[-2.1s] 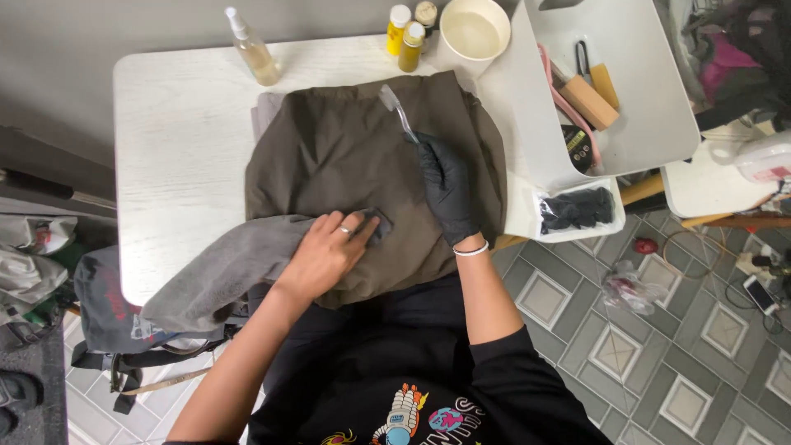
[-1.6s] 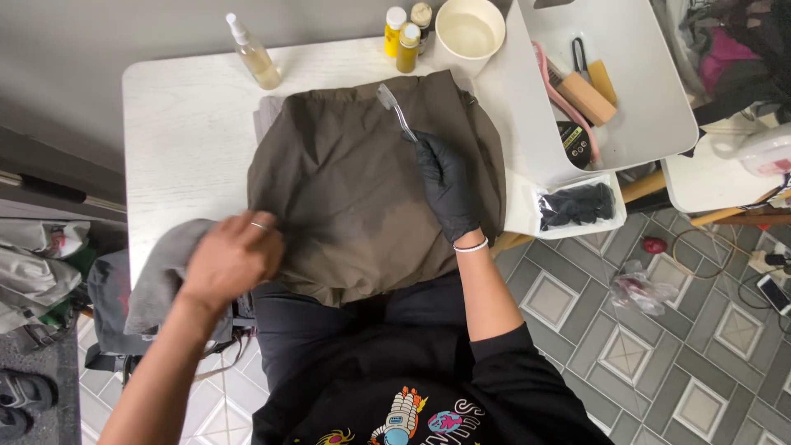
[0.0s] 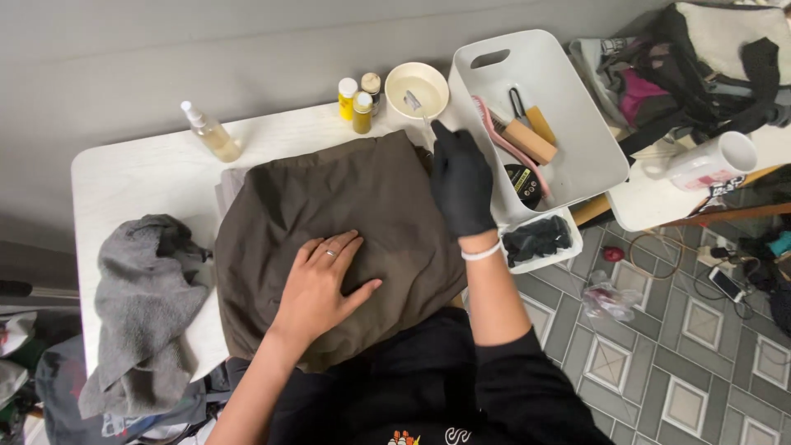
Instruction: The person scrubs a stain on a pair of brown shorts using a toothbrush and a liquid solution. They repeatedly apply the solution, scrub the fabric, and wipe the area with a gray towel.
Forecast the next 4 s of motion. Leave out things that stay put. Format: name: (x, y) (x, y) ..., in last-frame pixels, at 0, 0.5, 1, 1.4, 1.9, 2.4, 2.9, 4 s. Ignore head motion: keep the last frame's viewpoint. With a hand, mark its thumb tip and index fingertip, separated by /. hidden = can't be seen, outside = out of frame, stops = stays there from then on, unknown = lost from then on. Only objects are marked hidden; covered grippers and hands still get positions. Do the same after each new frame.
clear toothbrush: (425, 120) (426, 106) (427, 159) (385, 285) (386, 302) (390, 302) (385, 300) (392, 273)
left hand: (375, 284)/(360, 243) (370, 296)/(357, 244) (362, 301)/(345, 248) (368, 320)/(350, 241) (371, 315)/(367, 245) stops
right hand: (440, 144)/(434, 125) (433, 114)/(437, 90) (445, 175)/(430, 169) (402, 314)/(391, 286) (396, 325)/(392, 301) (394, 319)/(390, 302) (396, 318)/(394, 306) (396, 291)/(403, 269)

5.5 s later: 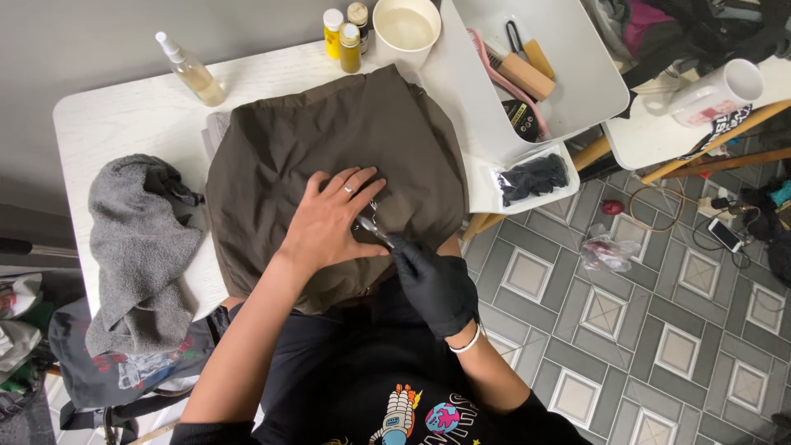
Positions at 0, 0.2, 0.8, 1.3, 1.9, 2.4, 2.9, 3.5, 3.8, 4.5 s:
clear toothbrush: (383, 239) (392, 236) (407, 213) (399, 229) (416, 215) (408, 226) (417, 216) (405, 218) (397, 228) (387, 231)
left hand: (382, 255)/(382, 184) (381, 251)/(382, 180) (377, 248)/(376, 176) (377, 250)/(382, 180) (374, 256)/(387, 180) (374, 254)/(387, 178) (373, 256)/(385, 178) (375, 247)/(376, 178) (375, 246)/(367, 166) (359, 250)/(359, 179)
right hand: (395, 254)/(394, 231) (401, 249)/(399, 234) (419, 226)/(414, 214) (412, 234)/(402, 222) (422, 221)/(417, 210) (416, 229)/(408, 217) (428, 230)/(422, 214) (417, 228)/(412, 217) (408, 235)/(400, 224) (394, 229)/(391, 218)

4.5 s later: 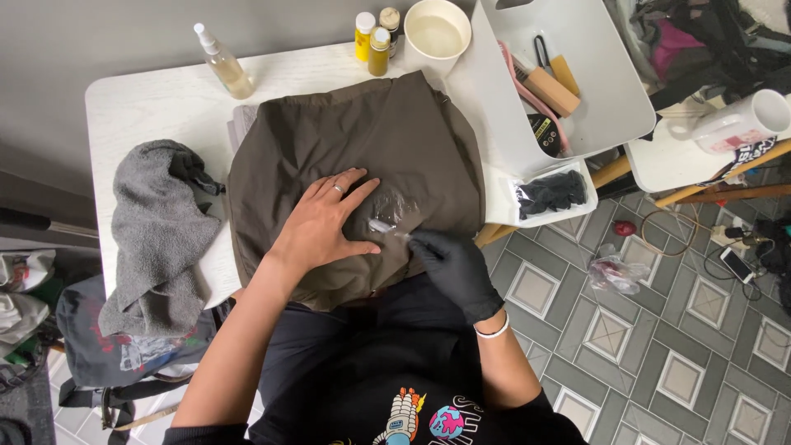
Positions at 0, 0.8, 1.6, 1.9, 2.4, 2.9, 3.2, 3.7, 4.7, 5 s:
clear toothbrush: (402, 235) (404, 225) (429, 149) (421, 126) (415, 126) (416, 126) (425, 124) stops
gray towel: (161, 235) (161, 235) (161, 235) (135, 246) (133, 240) (212, 250) (271, 231) (228, 236) (239, 233) (248, 239)
left hand: (373, 252)/(378, 182) (368, 253)/(376, 182) (228, 153)/(195, 124) (207, 175)/(175, 162) (221, 183)/(202, 156) (312, 169)/(312, 153) (417, 225)/(417, 200) (346, 239)/(335, 225) (337, 201)/(345, 169) (378, 245)/(384, 232)
right hand: (410, 233)/(406, 223) (414, 228)/(411, 222) (441, 164)/(434, 160) (430, 144)/(424, 140) (427, 145)/(419, 143) (425, 143)/(421, 138) stops

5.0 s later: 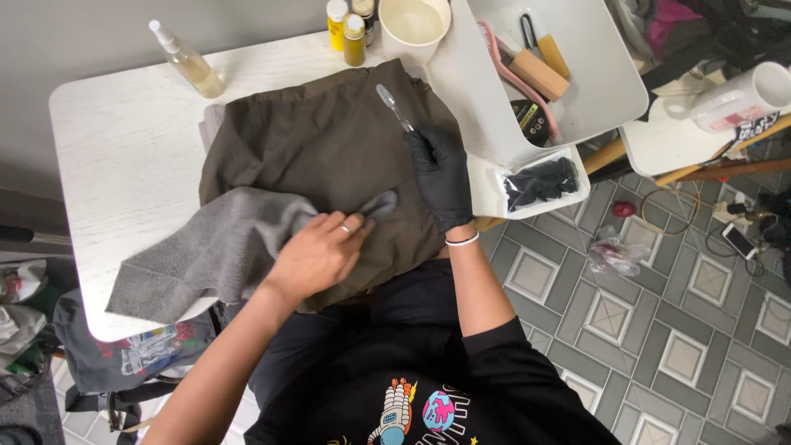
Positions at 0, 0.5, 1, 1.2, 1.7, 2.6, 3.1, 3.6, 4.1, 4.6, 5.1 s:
clear toothbrush: (402, 117) (401, 118) (400, 119) (403, 119) (410, 112) (421, 34) (421, 24) (427, 23) (428, 199) (404, 238) (396, 241)
gray towel: (222, 247) (169, 245) (164, 239) (184, 249) (148, 247) stops
left hand: (360, 246)/(366, 232) (257, 228)/(263, 228) (107, 182)/(101, 189) (166, 205)/(159, 187) (332, 219)/(327, 195) (375, 247)/(371, 191) (373, 245)/(367, 187) (366, 248)/(368, 194) (371, 235)/(369, 194) (386, 254)/(403, 179) (385, 252)/(401, 173)
right hand: (409, 132)/(406, 132) (408, 133)/(403, 132) (411, 139)/(403, 136) (416, 138)/(405, 137) (425, 135)/(408, 131) (426, 29)/(435, 19) (448, 45)/(435, 50) (431, 35)/(445, 17) (437, 220)/(427, 204) (401, 259)/(416, 234) (393, 258)/(399, 240)

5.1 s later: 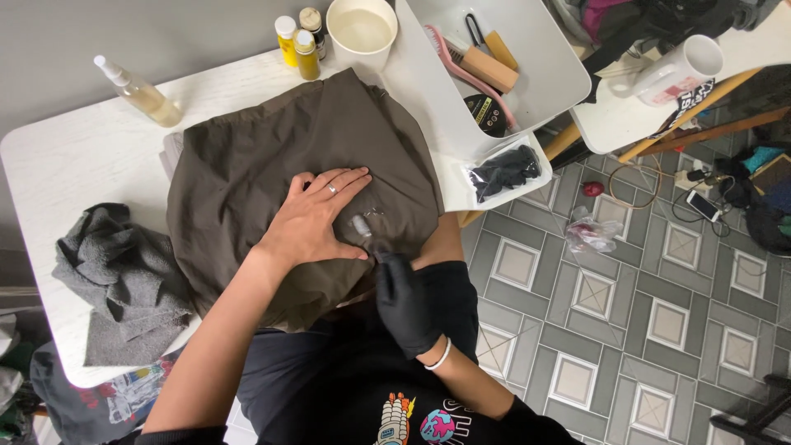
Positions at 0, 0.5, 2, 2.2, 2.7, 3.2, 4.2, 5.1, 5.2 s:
clear toothbrush: (373, 246) (394, 234) (375, 241) (372, 246) (376, 250) (366, 247) (379, 233) (369, 246) (387, 232)
right hand: (372, 263)/(376, 245) (397, 254)/(396, 246) (370, 262)/(378, 237) (371, 270)/(380, 253) (377, 270)/(381, 256) (367, 265)/(371, 244) (385, 253)/(390, 235) (380, 256)/(385, 239) (400, 252)/(398, 240)

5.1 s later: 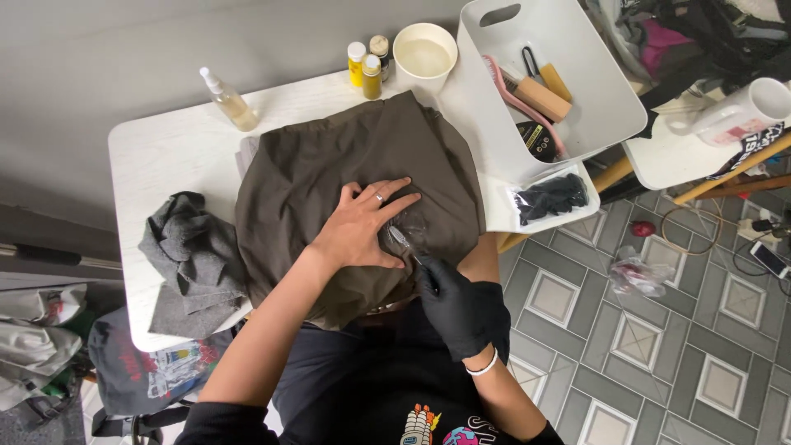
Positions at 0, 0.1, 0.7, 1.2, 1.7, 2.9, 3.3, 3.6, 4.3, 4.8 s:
clear toothbrush: (412, 252) (430, 241) (425, 247) (422, 245) (423, 247) (433, 244) (415, 250) (426, 239) (440, 237) (455, 235)
right hand: (421, 263)/(427, 248) (441, 261)/(441, 250) (436, 266)/(435, 251) (433, 271)/(433, 255) (433, 270)/(431, 253) (439, 264)/(442, 249) (425, 264)/(427, 247) (432, 257)/(437, 242) (442, 253)/(447, 234) (444, 249)/(448, 232)

